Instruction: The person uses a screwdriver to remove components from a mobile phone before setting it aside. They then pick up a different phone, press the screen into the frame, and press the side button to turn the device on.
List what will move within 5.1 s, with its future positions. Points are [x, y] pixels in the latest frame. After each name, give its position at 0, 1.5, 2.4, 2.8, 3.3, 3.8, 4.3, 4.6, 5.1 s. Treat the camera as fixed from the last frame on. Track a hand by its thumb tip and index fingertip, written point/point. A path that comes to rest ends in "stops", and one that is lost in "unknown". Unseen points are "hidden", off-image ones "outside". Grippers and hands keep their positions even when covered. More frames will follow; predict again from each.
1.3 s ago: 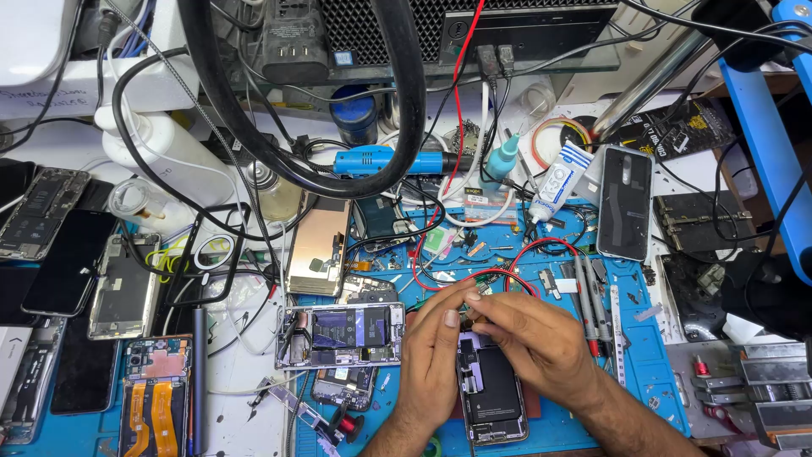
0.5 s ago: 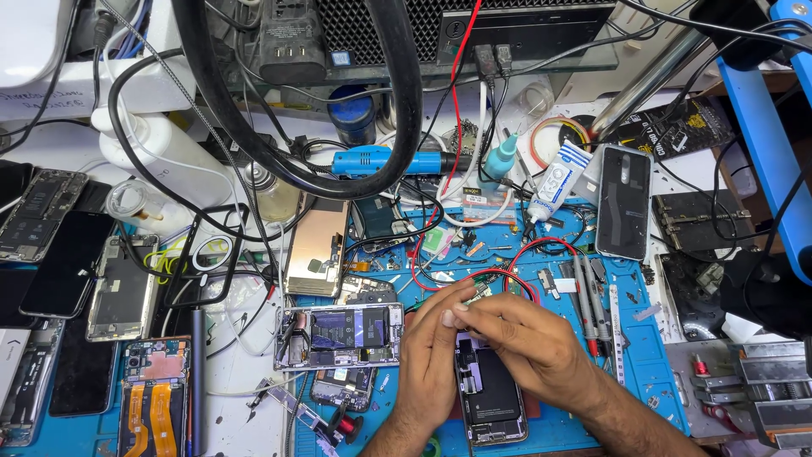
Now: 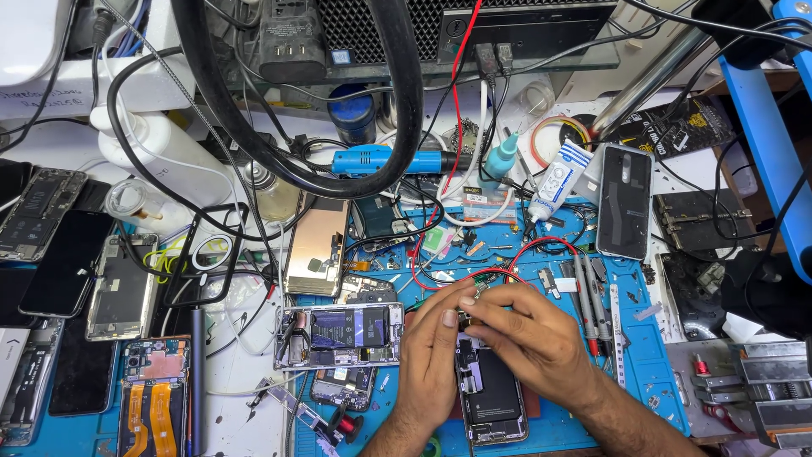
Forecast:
right hand: [476, 334]/[465, 298] [483, 333]/[474, 286] [480, 333]/[469, 287] [482, 332]/[471, 285] [482, 332]/[470, 285] [479, 335]/[469, 290] [472, 343]/[469, 294] [472, 339]/[468, 283] [478, 331]/[477, 275]

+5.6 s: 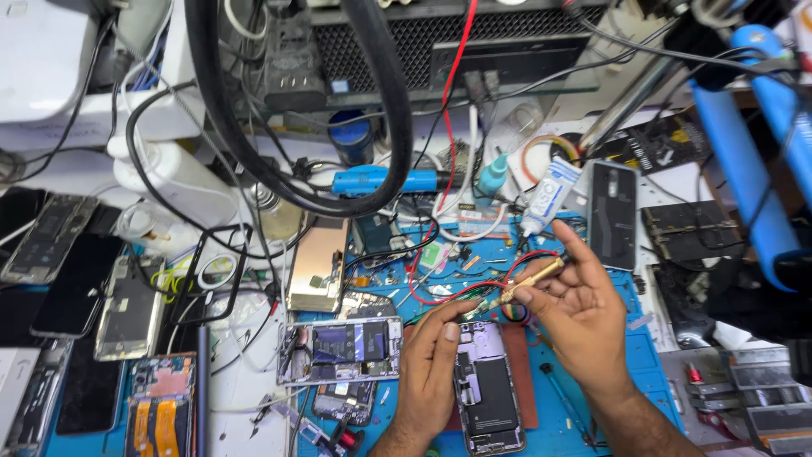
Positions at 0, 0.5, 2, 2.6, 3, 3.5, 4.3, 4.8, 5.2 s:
gold precision screwdriver with black cap: [533, 279] [572, 292] [557, 299] [546, 299] [548, 301] [548, 304] [555, 315] [508, 316] [480, 325]
left hand: [448, 323]/[472, 305] [447, 327]/[476, 318] [486, 352]/[493, 334] [489, 356]/[492, 341] [490, 356]/[490, 343] [487, 347]/[488, 344] [482, 347]/[488, 341] [452, 334]/[468, 300] [444, 327]/[464, 300]
right hand: [525, 294]/[556, 226] [570, 302]/[589, 241] [550, 302]/[564, 254] [533, 305]/[547, 257] [537, 307]/[552, 259] [535, 309]/[553, 257] [541, 322]/[564, 270] [514, 331]/[519, 266] [487, 341]/[479, 300]

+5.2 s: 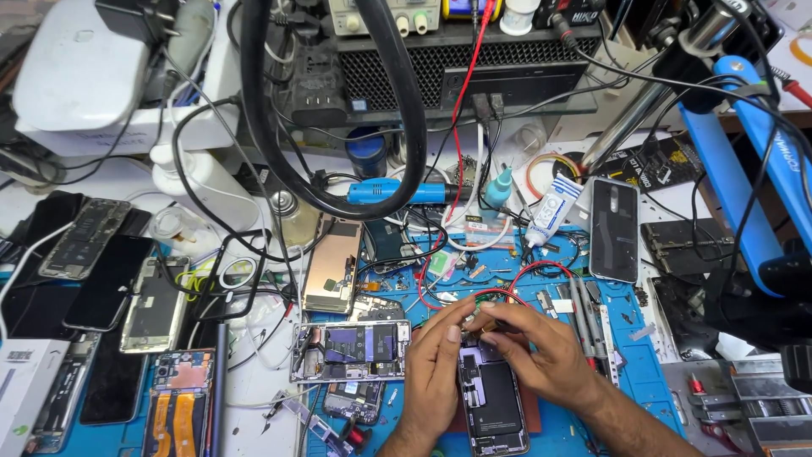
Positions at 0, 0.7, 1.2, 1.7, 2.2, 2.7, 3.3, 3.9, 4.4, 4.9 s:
right hand: [492, 342]/[485, 302] [484, 345]/[479, 310] [479, 351]/[470, 319] [472, 349]/[456, 318] [474, 355]/[456, 323] [470, 350]/[459, 319] [469, 355]/[461, 323] [466, 350]/[461, 321] [470, 351]/[464, 319] [480, 349]/[462, 315]

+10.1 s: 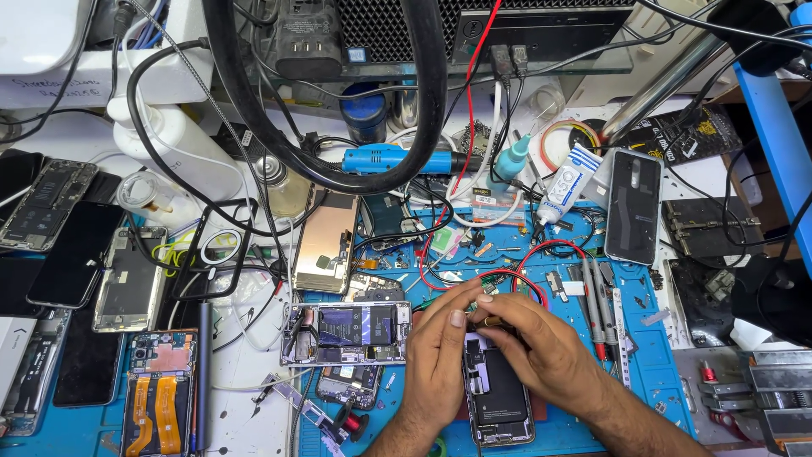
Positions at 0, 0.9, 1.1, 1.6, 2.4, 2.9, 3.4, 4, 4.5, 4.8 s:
gold precision screwdriver with black cap: [485, 320] [504, 306] [550, 287] [663, 327] [657, 358] [726, 405] [646, 357] [638, 374] [632, 388] [627, 397]
slim brass craft knife: hidden hidden hidden [567, 337] [567, 337] [567, 337] [582, 329] [578, 325] [587, 323] [587, 323]
right hand: [485, 337]/[486, 297] [500, 324]/[509, 264] [535, 311]/[562, 230] [647, 336]/[631, 337] [647, 364]/[630, 364] [710, 395]/[702, 406] [630, 357]/[641, 343] [620, 359]/[630, 343] [638, 359]/[636, 339] [606, 402]/[611, 396]

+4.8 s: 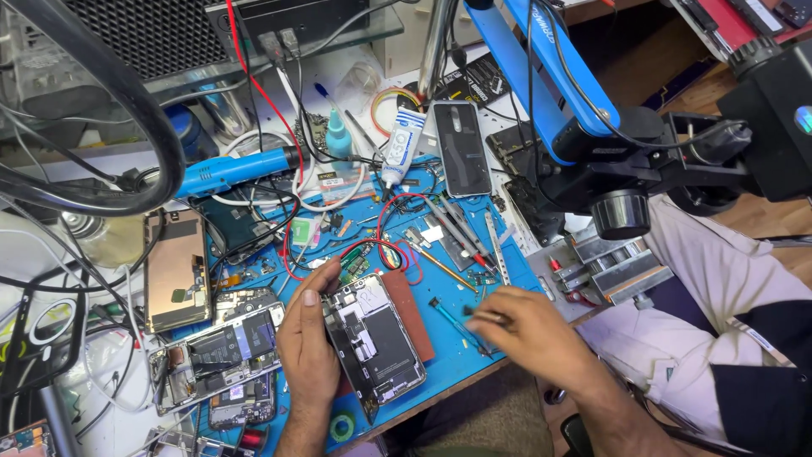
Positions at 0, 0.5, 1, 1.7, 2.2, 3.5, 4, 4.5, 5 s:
gold precision screwdriver with black cap: [488, 317] [504, 299] [524, 296] [540, 318] [538, 277] [413, 256] [413, 255] [420, 260] [419, 263]
teal precision screwdriver: [454, 322] [487, 310] [498, 299] [523, 309] [502, 279] [383, 262] stops
left hand: [306, 291]/[333, 267] [306, 293]/[333, 269] [304, 292]/[333, 267] [307, 291]/[334, 267] [314, 296]/[340, 275] [363, 317]/[357, 306] [357, 312]/[360, 305] [363, 316]/[361, 305] [365, 318]/[361, 307]
right hand: [472, 328]/[479, 321] [479, 313]/[479, 315] [494, 298]/[489, 293] [520, 322]/[527, 310] [508, 289]/[505, 280] [382, 279]/[385, 267] [385, 275]/[382, 262] [386, 279]/[387, 264] [384, 286]/[386, 272]

